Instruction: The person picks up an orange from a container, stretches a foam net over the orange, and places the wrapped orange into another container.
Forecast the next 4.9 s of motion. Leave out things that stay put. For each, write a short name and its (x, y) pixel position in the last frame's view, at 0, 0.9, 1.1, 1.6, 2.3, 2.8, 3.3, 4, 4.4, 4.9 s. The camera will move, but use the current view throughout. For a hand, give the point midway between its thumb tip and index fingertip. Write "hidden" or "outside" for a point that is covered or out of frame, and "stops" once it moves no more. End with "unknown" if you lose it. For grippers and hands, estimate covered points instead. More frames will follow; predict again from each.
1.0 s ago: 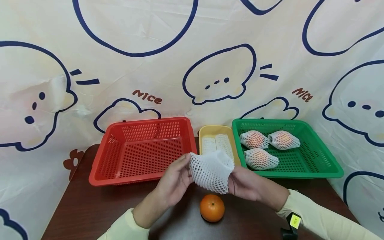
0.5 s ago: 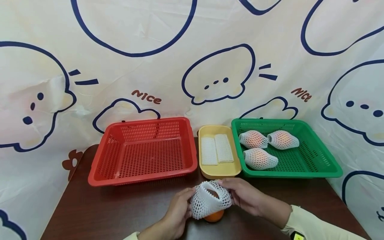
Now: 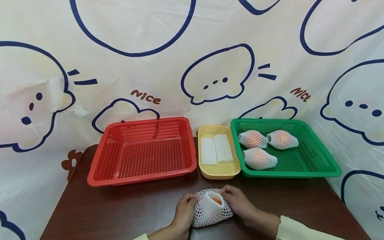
orange: (212, 208) (212, 208) (211, 205) (209, 197) (208, 192) (207, 188) (202, 180) (203, 178) (209, 171) (208, 173)
white foam net: (212, 208) (212, 209) (211, 206) (208, 197) (208, 192) (208, 188) (203, 182) (204, 180) (209, 173) (208, 174)
left hand: (195, 197) (195, 199) (194, 196) (191, 189) (192, 182) (194, 176) (190, 172) (189, 171) (189, 162) (198, 167)
right hand: (215, 193) (214, 193) (213, 189) (211, 181) (209, 178) (207, 172) (210, 174) (202, 174) (208, 166) (207, 167)

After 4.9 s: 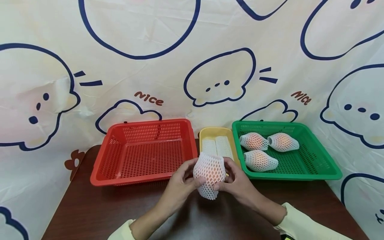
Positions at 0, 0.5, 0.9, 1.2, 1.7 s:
orange: (209, 173) (231, 171) (275, 145) (291, 150) hidden
white foam net: (209, 175) (231, 173) (275, 146) (290, 150) hidden
left hand: (199, 167) (216, 173) (245, 171) (256, 174) unknown
right hand: (209, 168) (230, 167) (271, 146) (286, 150) unknown

